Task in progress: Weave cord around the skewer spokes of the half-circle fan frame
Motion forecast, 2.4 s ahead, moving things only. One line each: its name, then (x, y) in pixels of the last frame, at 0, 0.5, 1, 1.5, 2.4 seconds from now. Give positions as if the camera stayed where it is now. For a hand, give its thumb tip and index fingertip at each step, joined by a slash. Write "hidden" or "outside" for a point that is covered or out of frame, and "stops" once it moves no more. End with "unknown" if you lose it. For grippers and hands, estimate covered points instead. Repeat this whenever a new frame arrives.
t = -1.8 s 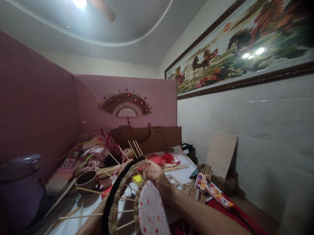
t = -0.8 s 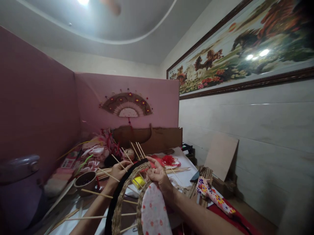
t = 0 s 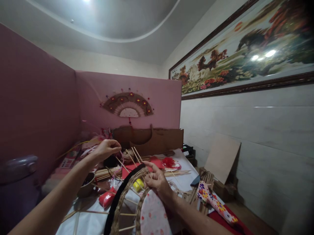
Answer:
black cord strand: (122, 159) (126, 155) (129, 155) (128, 158) (125, 163)
left hand: (122, 149)/(120, 151) (126, 145)/(125, 147) (126, 146)/(126, 149) (133, 178)/(129, 186) (122, 157)/(120, 163)

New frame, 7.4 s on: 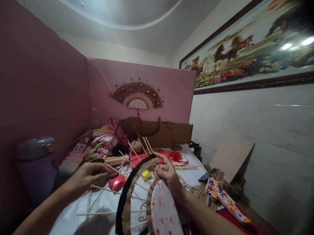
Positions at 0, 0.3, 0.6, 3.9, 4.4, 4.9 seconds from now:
half-circle fan frame with skewer spokes: (148, 195) (148, 195) (148, 196) (153, 192) stops
black cord strand: (120, 168) (118, 176) (113, 176) (118, 164) (124, 172) (125, 168)
left hand: (112, 173)/(111, 176) (110, 188)/(108, 189) (106, 179)/(102, 184) (97, 169)/(108, 170) (109, 182)/(115, 182) (113, 177)/(118, 176)
right hand: (156, 167)/(156, 153) (156, 167)/(156, 152) (156, 166)/(156, 152) (164, 157)/(166, 146) stops

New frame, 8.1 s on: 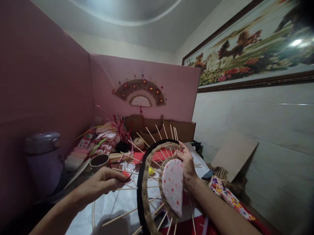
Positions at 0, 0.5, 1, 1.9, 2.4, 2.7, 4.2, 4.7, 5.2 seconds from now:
half-circle fan frame with skewer spokes: (161, 181) (161, 180) (161, 178) (164, 173) (165, 167) (166, 166) (168, 160) (163, 163) (162, 152)
black cord strand: (133, 172) (131, 168) (133, 168) (138, 169) (138, 173) (139, 173) (141, 179) (136, 181) (131, 178)
left hand: (123, 183)/(130, 182) (127, 176)/(129, 176) (127, 178)/(130, 177) (129, 170)/(137, 181) (136, 183)/(138, 183) (136, 183)/(140, 181) (137, 188)/(140, 193) (140, 180)/(139, 187) (133, 173)/(135, 175)
right hand: (176, 150)/(179, 141) (177, 150)/(181, 142) (178, 150)/(182, 142) (182, 149)/(185, 142) (184, 149)/(188, 142) (184, 148)/(189, 143) (189, 147)/(196, 142) (185, 149)/(187, 149) (169, 157)/(166, 157)

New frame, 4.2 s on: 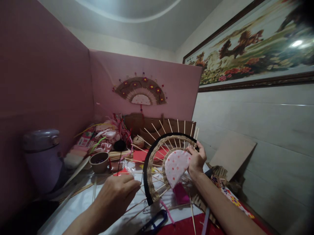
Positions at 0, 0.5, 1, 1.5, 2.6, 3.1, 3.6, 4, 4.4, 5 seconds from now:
half-circle fan frame with skewer spokes: (168, 159) (164, 162) (162, 151) (183, 143) (205, 140) (205, 139) (208, 139) (212, 138) (195, 141) (176, 155)
ball of black yarn: (120, 146) (120, 146) (120, 146) (120, 146) (120, 146) (142, 155) (119, 146) stops
black cord strand: (142, 177) (136, 178) (132, 176) (141, 168) (163, 166) (163, 166) (144, 151) (152, 151) (161, 180) (151, 190)
left hand: (137, 186)/(140, 191) (140, 178)/(139, 185) (134, 171)/(135, 173) (136, 180)/(137, 180) (146, 192)/(155, 179) (149, 153)/(147, 149) (128, 149)/(127, 146) (149, 157)/(151, 150) (155, 191)/(154, 199) (146, 190)/(146, 196)
right hand: (189, 145)/(196, 140) (185, 148)/(187, 148) (170, 155)/(166, 155) (173, 150)/(171, 148) (191, 142)/(188, 141) (193, 141)/(189, 140) (195, 140)/(191, 140) (198, 139)/(196, 138) (188, 143)/(185, 143) (171, 152)/(171, 156)

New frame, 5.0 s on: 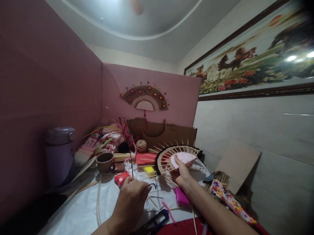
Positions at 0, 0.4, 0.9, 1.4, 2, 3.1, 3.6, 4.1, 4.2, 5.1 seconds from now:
half-circle fan frame with skewer spokes: (178, 157) (170, 158) (175, 165) stops
ball of black yarn: (124, 148) (124, 148) (124, 148) (124, 148) (124, 148) (124, 148) (126, 140) (129, 138) (132, 142) (140, 170)
black cord strand: (154, 185) (150, 180) (148, 176) (151, 166) (136, 178) (128, 183) (142, 180) (143, 172) (143, 169) (140, 192)
blue thread snips: (156, 222) (156, 222) (156, 222) (156, 222) (156, 222) (139, 189) (165, 214) hidden hidden hidden
left hand: (149, 187)/(149, 194) (148, 185)/(146, 192) (144, 181)/(143, 188) (134, 169)/(134, 175) (132, 169)/(134, 174) (131, 180)/(143, 176) (131, 141)/(129, 138) (132, 142)/(132, 135) (135, 144)/(134, 134) (144, 175)/(143, 159)
right hand: (173, 155)/(173, 158) (173, 155)/(172, 160) (159, 158)/(160, 170) (167, 158)/(168, 168) (140, 181)/(141, 188) (132, 195)/(140, 212) (117, 215)/(124, 209) (136, 200)/(135, 198) (151, 183)/(144, 179) (146, 179)/(148, 162)

